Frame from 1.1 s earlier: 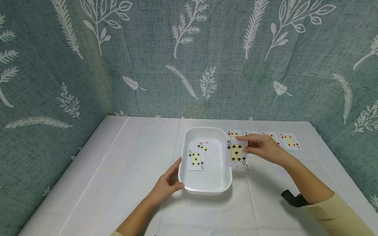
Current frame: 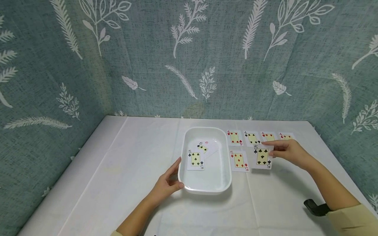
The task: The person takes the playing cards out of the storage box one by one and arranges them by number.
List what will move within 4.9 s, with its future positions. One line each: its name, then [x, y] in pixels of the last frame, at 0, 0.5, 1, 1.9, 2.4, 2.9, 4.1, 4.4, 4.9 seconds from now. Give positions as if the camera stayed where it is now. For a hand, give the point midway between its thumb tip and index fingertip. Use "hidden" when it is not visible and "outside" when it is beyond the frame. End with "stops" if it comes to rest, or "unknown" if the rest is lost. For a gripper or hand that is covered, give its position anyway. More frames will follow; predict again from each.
right hand: [260, 149] [259, 152] [257, 152] [255, 153] [255, 152] [250, 148] [233, 138] [226, 139] [214, 140]

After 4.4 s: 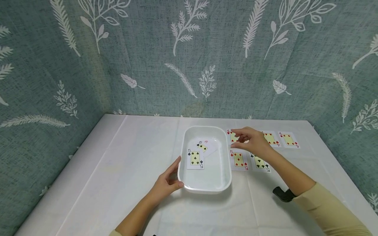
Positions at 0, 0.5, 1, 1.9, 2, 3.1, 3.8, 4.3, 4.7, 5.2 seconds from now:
five of spades playing card: [196, 159] [196, 159] [196, 159] [196, 159] [196, 159] [196, 160] [196, 159] [199, 156] [204, 151] [215, 148]
right hand: [226, 138] [214, 140] [205, 143] [193, 149] [192, 149] [193, 155] [194, 151] [197, 146] [203, 142] [214, 139]

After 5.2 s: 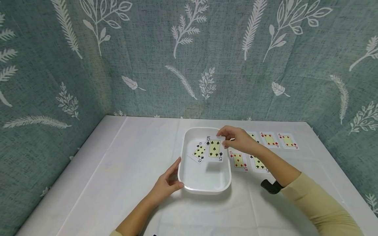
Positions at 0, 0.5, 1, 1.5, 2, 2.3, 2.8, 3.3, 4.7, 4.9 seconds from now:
five of spades playing card: [214, 149] [225, 145] [235, 146] [249, 147] [259, 154] [266, 156] [277, 159] [280, 162] stops
right hand: [214, 140] [225, 136] [236, 137] [248, 138] [257, 145] [264, 147] [274, 149] [276, 153] [276, 157] [275, 156]

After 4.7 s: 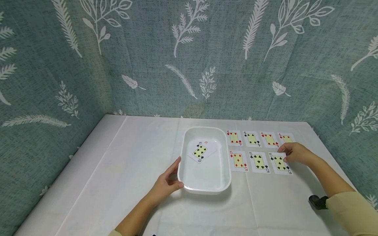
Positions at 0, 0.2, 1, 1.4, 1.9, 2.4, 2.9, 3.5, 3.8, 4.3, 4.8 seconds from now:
right hand: [276, 157] [276, 156] [265, 146] [259, 140] [250, 136] [235, 137] [221, 138] [206, 142] [200, 142] [196, 145] [199, 149]

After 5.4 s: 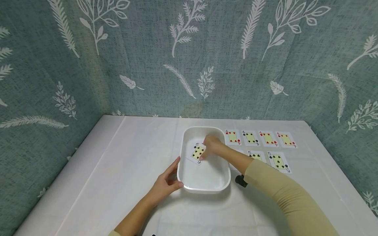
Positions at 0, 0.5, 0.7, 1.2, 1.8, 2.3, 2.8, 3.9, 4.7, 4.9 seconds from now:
six of spades playing card: [198, 153] [196, 153] [195, 154] [195, 152] [199, 151] [207, 153] [223, 163] [246, 187] [243, 188] [243, 189]
right hand: [197, 152] [196, 149] [195, 148] [195, 145] [200, 143] [208, 144] [223, 153] [245, 176] [240, 179] [240, 179]

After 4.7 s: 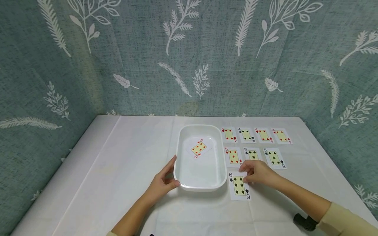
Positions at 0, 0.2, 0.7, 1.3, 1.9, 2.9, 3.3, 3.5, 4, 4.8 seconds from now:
six of diamonds playing card: [198, 148] [198, 148] [198, 148] [198, 148] [198, 148] [198, 148] [198, 148] [195, 150] [192, 154] [191, 154]
right hand: [236, 176] [237, 176] [235, 174] [230, 155] [214, 141] [196, 149] [196, 149] [195, 149] [191, 149] [189, 146]

